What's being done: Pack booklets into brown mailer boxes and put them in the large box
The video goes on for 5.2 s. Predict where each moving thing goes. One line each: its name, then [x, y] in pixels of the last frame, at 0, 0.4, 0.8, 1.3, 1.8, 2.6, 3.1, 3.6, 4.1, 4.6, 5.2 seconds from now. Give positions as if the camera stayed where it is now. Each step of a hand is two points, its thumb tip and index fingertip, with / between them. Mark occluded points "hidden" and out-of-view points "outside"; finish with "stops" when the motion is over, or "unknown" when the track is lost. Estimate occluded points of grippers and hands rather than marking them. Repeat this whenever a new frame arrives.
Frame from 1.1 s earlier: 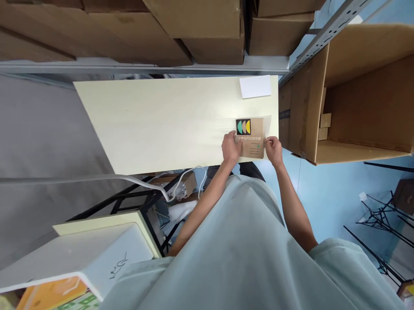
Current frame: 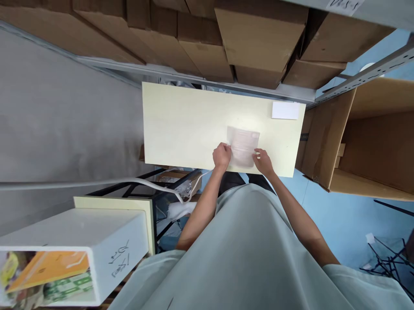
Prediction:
black and yellow utility knife: hidden outside outside [277, 81] [255, 146] [237, 139] [235, 140] [232, 139] [230, 161] [236, 185] [261, 141]
left hand: [229, 147]/[229, 148] [228, 124]/[230, 119] [222, 18]/[238, 15] [225, 137]/[224, 134] [231, 149]/[231, 152] [226, 135]/[225, 134] [227, 132]/[225, 134] [227, 129]/[226, 132] [229, 127]/[227, 129] [225, 131]/[227, 129] [216, 110]/[224, 117]
right hand: [253, 154]/[253, 151] [262, 131]/[260, 126] outside [267, 95]/[273, 77] [251, 151]/[255, 145] [232, 143]/[239, 132] [229, 143]/[237, 132] [230, 148]/[234, 134] [228, 172]/[230, 157] [235, 193]/[238, 178] [249, 148]/[264, 137]

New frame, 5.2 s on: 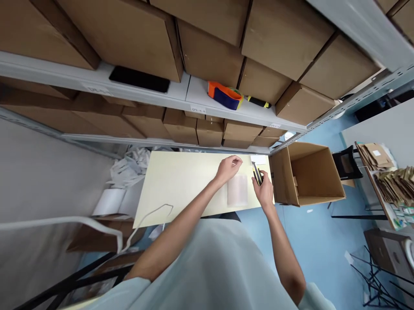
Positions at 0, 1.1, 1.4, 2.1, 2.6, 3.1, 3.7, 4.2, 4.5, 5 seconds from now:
brown booklet in translucent sleeve: [237, 189] [237, 189] [239, 189] [236, 190] [255, 188] [223, 183] [215, 177] [217, 183] [217, 181] [218, 176]
black and yellow utility knife: [257, 174] [262, 111] stops
left hand: [238, 162]/[242, 164] [235, 159]/[237, 157] [234, 190]/[227, 192] [227, 193]/[225, 190] [231, 188]/[228, 188] [215, 180]/[215, 183] [224, 189]/[230, 189] [207, 178]/[206, 182] [207, 177]/[208, 180] [210, 175]/[207, 177]
right hand: [254, 178]/[258, 172] [261, 121]/[258, 115] [252, 183]/[251, 182] [239, 186]/[244, 189] [256, 187]/[259, 186] [231, 183]/[233, 182] [220, 178]/[223, 182] [226, 176]/[225, 180] [231, 170]/[232, 180] [239, 166]/[238, 167]

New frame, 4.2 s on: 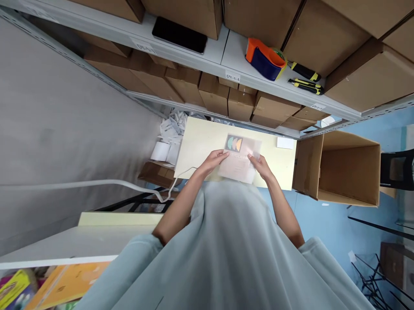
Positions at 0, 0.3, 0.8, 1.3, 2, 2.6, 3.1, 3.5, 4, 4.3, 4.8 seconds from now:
brown booklet in translucent sleeve: [239, 158] [240, 156] [242, 152] [241, 153] [241, 155] [242, 156] [241, 155] [220, 151] [198, 140] [199, 134] [200, 134]
left hand: [231, 152]/[230, 155] [232, 151]/[232, 153] [235, 150]/[232, 150] [236, 151]/[234, 151] [235, 156]/[235, 150] [238, 155]/[236, 151] [235, 155]/[232, 154] [208, 150]/[212, 152] [188, 144]/[189, 141] [192, 140]/[191, 136] [192, 149]/[193, 144]
right hand: [249, 154]/[248, 157] [255, 150]/[255, 159] [264, 147]/[263, 147] [252, 153]/[258, 150] [253, 155]/[254, 151] [254, 155]/[255, 152] [254, 154]/[254, 152] [233, 151]/[236, 152] [209, 140]/[211, 141] stops

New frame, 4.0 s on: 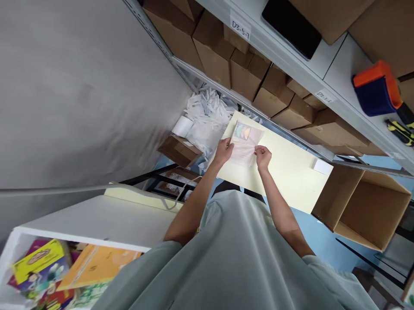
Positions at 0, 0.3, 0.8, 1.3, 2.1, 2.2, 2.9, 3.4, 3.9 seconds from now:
brown booklet in translucent sleeve: [245, 143] [243, 134] stops
left hand: [234, 144]/[234, 140] [235, 138]/[233, 132] [240, 153]/[241, 148] [224, 232]/[224, 223] outside outside outside outside outside
right hand: [257, 147]/[257, 148] [254, 140]/[253, 140] [262, 148]/[260, 147] [257, 204]/[252, 195] outside outside outside outside outside

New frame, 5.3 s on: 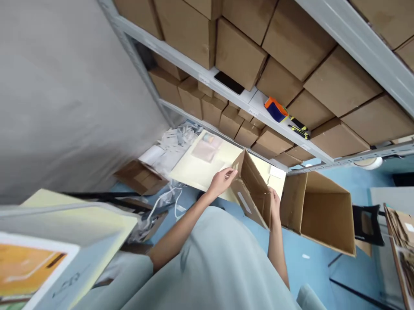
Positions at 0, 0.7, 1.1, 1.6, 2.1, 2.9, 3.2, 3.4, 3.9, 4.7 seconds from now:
brown mailer box with white label: [251, 189] [260, 178] [259, 172] [258, 170] [259, 169] [253, 174] [254, 173] stops
left hand: [237, 172]/[237, 174] [239, 162]/[240, 161] [233, 165]/[233, 162] [233, 168]/[232, 165] [239, 174]/[241, 174] [237, 167]/[238, 158] [239, 169]/[239, 159] [239, 167]/[238, 158] [240, 166]/[238, 160] [240, 170]/[239, 166]
right hand: [271, 189]/[266, 187] [279, 196]/[278, 207] [279, 183]/[278, 189] [280, 165]/[277, 166] [279, 161]/[275, 165] [270, 176]/[269, 177] [267, 180]/[268, 178] [267, 179]/[268, 177] [270, 180]/[271, 176] [264, 181]/[264, 181]

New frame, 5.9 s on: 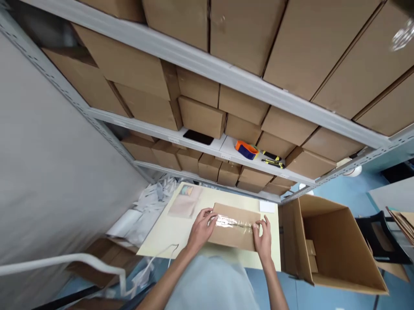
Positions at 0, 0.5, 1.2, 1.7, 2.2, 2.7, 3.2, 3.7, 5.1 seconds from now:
brown mailer box with white label: [235, 226] [226, 228] [226, 228] [226, 228] [226, 228] [226, 228] [226, 228] [226, 228] [225, 221]
orange and blue tape dispenser: [246, 150] [243, 151] [240, 151] [240, 183] [246, 212] [239, 234] [243, 240] [242, 247] [252, 225]
left hand: [215, 218]/[218, 217] [235, 166]/[240, 166] [231, 183]/[236, 183] [229, 207]/[230, 203] [233, 236]/[232, 234] [215, 240]/[219, 229] [209, 248]/[216, 251] [210, 264]/[214, 265] [201, 215]/[202, 222]
right hand: [256, 226]/[255, 225] [246, 158]/[247, 153] [247, 160]/[245, 151] [236, 205]/[236, 197] [235, 230]/[234, 221] [238, 252]/[237, 252] [246, 252]/[241, 254] [240, 265]/[240, 261] [246, 228]/[256, 232]

